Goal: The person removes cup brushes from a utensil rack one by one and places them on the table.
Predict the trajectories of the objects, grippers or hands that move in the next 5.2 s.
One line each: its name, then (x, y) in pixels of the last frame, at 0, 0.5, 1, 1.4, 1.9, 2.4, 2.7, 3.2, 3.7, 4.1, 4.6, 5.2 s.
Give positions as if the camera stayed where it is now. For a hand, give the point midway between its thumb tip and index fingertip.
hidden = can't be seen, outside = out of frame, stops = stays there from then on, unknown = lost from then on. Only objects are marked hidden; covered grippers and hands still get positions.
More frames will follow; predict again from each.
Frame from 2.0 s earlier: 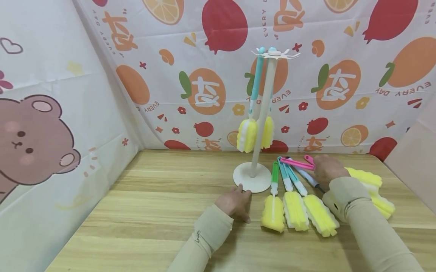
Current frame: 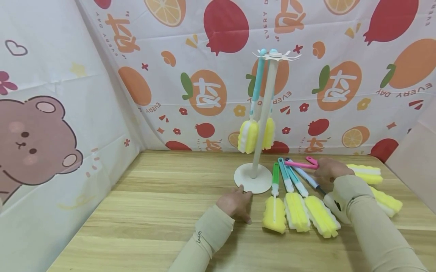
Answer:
pink-handled yellow sponge brush: (334, 168) (328, 164) (324, 161) stops
right hand: (307, 177) (304, 172) (301, 163) (298, 154) (292, 145) (287, 139) (286, 136) (283, 132) (278, 129) (276, 125) (273, 120) (266, 113)

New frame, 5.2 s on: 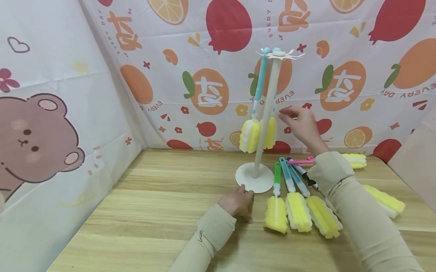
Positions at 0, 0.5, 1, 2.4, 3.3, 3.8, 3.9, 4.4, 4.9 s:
blue-handled yellow sponge brush: (272, 105) (272, 105) (273, 105) (280, 109) (284, 117) (287, 122) (288, 123) (288, 129) (292, 135)
right hand: (269, 113) (263, 108) (260, 106) (269, 114) (274, 121) (277, 125) (277, 126) (277, 131) (280, 137)

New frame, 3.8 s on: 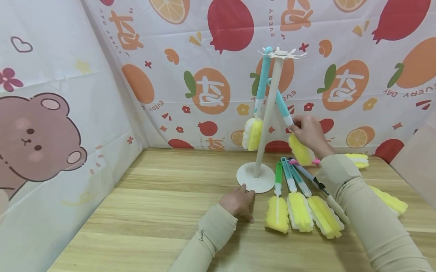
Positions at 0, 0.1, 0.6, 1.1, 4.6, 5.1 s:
blue-handled yellow sponge brush: (289, 122) (290, 123) (289, 128) (293, 135) hidden hidden
right hand: (278, 125) (279, 126) (278, 131) (282, 137) unknown

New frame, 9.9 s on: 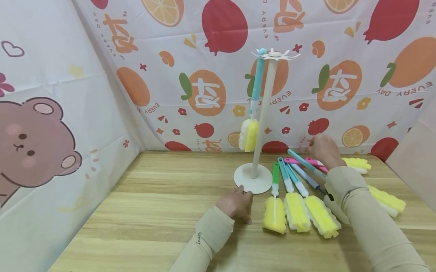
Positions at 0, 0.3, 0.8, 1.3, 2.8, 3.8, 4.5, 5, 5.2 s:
left hand: (240, 211) (240, 211) (240, 212) (239, 211) (234, 204) stops
right hand: (297, 149) (294, 146) (290, 143) (286, 139) (271, 131) (255, 128) (248, 127) (245, 122) (243, 121)

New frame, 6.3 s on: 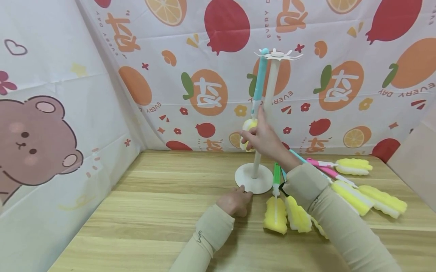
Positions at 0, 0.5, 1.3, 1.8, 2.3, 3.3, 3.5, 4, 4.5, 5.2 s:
blue-handled yellow sponge brush: (256, 102) (257, 101) (247, 103) (247, 105) (251, 106) (251, 106) (250, 105) (249, 105) (246, 105) (240, 107)
right hand: (238, 117) (237, 109) (231, 109) (230, 110) (234, 113) (234, 112) (234, 112) (233, 111) (230, 111) (225, 114)

